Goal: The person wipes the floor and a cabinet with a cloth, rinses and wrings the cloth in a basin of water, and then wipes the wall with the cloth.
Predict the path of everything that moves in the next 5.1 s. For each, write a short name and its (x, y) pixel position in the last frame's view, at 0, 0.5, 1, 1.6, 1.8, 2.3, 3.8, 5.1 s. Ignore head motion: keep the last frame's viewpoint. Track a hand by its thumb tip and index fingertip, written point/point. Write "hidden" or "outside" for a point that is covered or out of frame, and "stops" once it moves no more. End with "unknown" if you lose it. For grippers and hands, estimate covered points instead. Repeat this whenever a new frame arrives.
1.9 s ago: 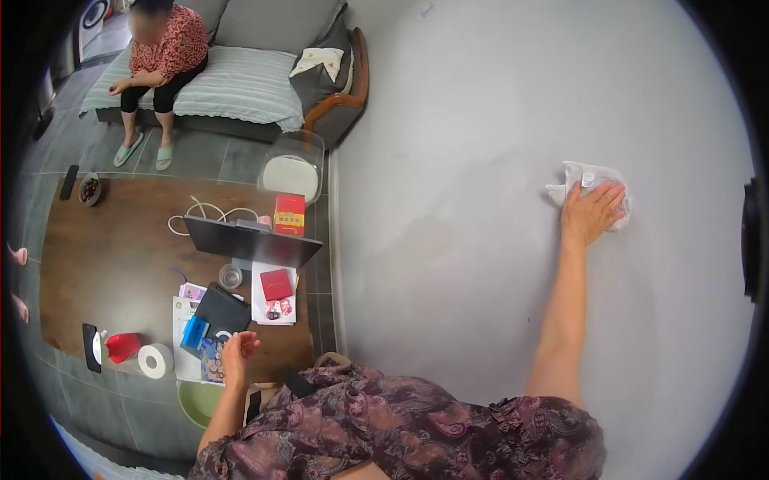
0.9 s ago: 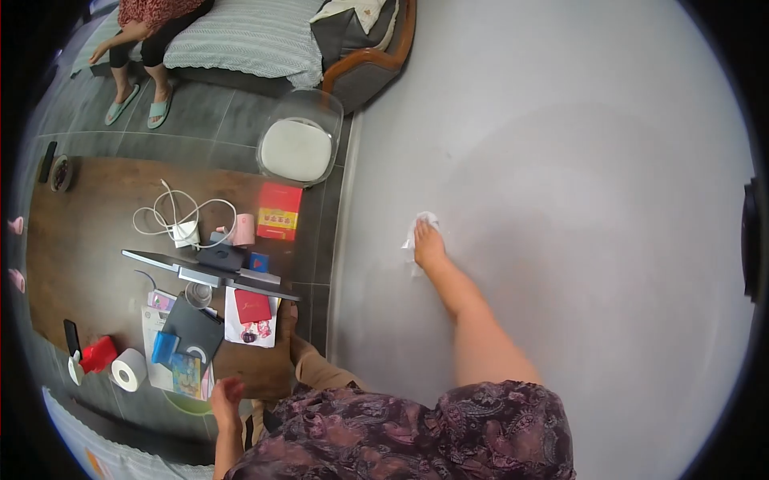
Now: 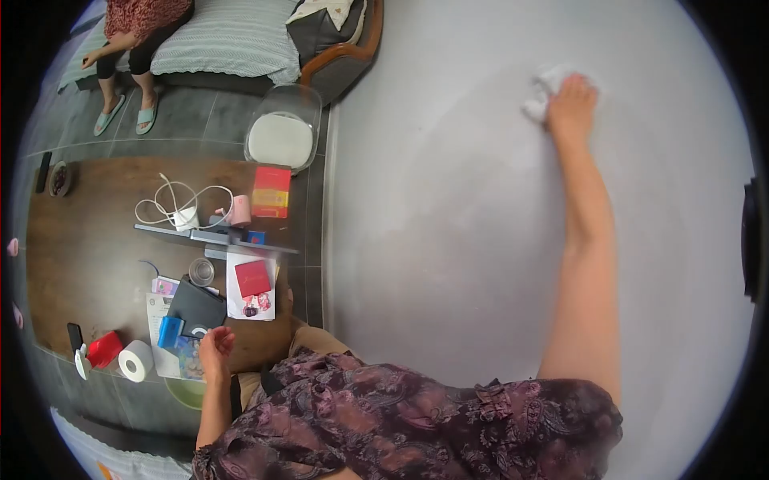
white cloth: (556, 91) (524, 145) (461, 208) (580, 258) (555, 215) (419, 211) hidden (410, 142)
left hand: (209, 330)/(222, 330) (211, 320)/(224, 321) (217, 314)/(231, 316) (229, 315)/(242, 317) (221, 319)/(234, 320) (212, 336)/(225, 336) (249, 332)/(262, 335) (239, 336)/(251, 337)
right hand: (549, 102)/(558, 88) (513, 169)/(522, 148) (468, 216)/(468, 196) (571, 267)/(595, 240) (544, 228)/(560, 198) (423, 218)/(422, 199) (376, 174)/(375, 164) (409, 158)/(411, 141)

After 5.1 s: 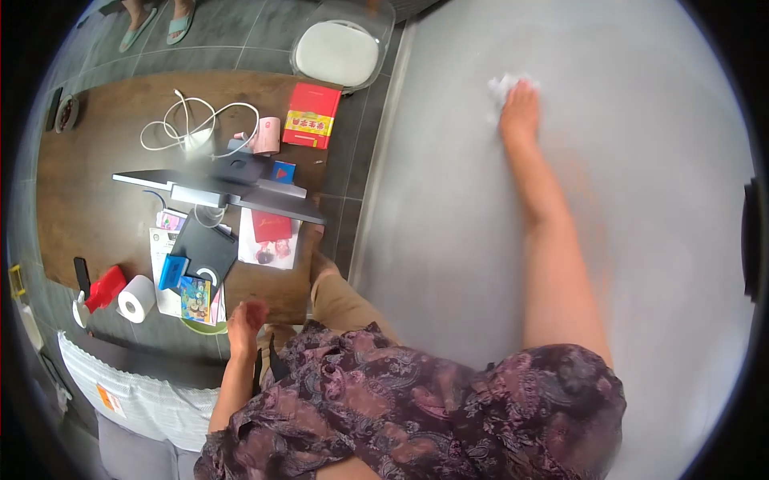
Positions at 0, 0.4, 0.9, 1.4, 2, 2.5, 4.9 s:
white cloth: (511, 92) (404, 234) (436, 98) (410, 262) (449, 329) (601, 372) hidden
left hand: (240, 302)/(255, 303) (250, 305)/(265, 308) (265, 296)/(278, 300) (246, 316)/(260, 318) (210, 364)/(225, 364) (281, 385)/(297, 388) unknown
right hand: (505, 112)/(512, 92) (415, 213)/(414, 198) (440, 105)/(443, 91) (417, 259)/(415, 243) (461, 335)/(467, 318) (589, 384)/(614, 367) unknown

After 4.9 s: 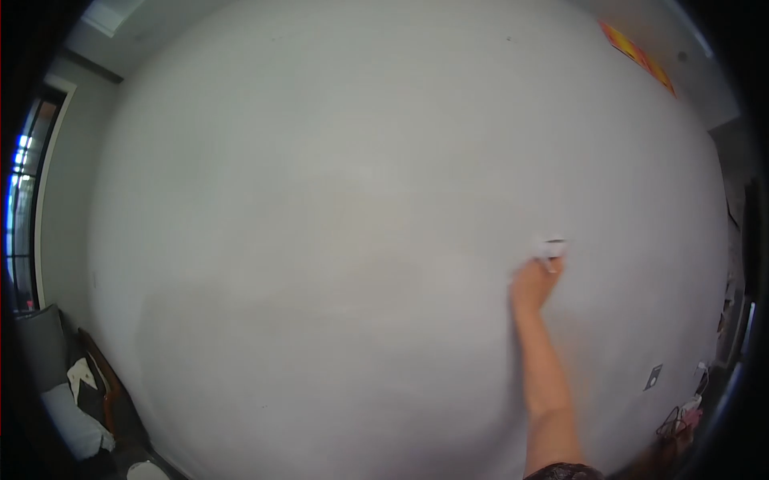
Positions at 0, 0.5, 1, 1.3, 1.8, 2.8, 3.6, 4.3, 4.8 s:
white cloth: hidden hidden (586, 269) (606, 275) (611, 264) (582, 331) (627, 356) (653, 318) outside

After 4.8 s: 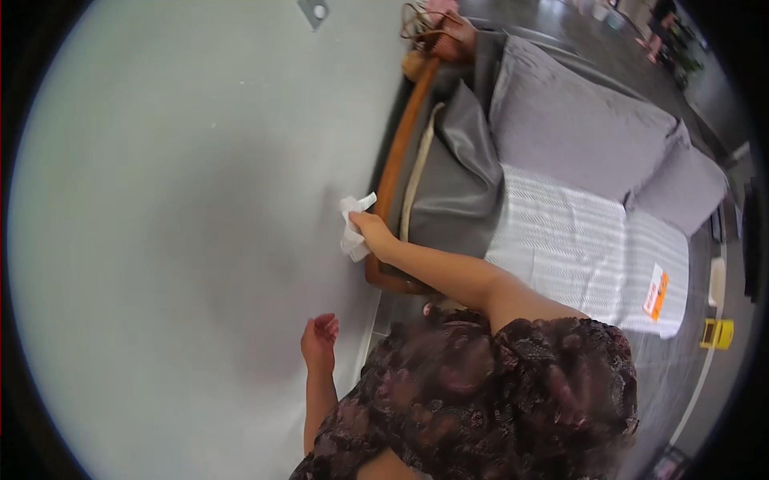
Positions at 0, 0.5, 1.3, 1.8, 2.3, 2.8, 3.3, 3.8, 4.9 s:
white cloth: (356, 226) (400, 245) (358, 204) (412, 89) (365, 54) outside (385, 84) outside outside
left hand: (311, 321)/(326, 318) (346, 256)/(367, 247) (372, 214)/(366, 204) (282, 11)/outside outside outside outside outside (339, 239)/(310, 241)
right hand: (351, 214)/(344, 222) (417, 229)/(391, 228) (362, 188)/(349, 199) (420, 81)/(408, 81) (360, 66)/(359, 55) outside (369, 75)/(375, 77) outside outside

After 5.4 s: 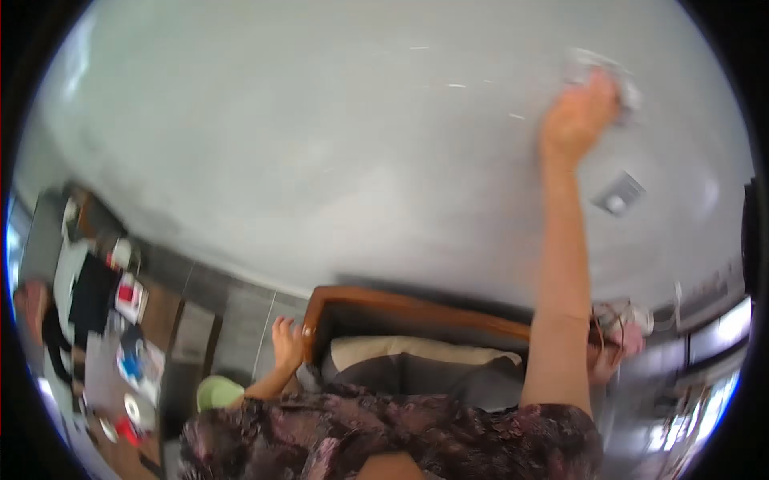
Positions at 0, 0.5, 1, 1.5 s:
white cloth: (604, 82) (347, 57) (350, 62) (344, 68)
left hand: (298, 329)/(290, 320) (246, 324)/(245, 324) (214, 341)/(216, 344) (194, 351)/(196, 357)
right hand: (571, 88)/(594, 71) (336, 81)/(343, 50) (336, 83)/(355, 50) (328, 87)/(346, 55)

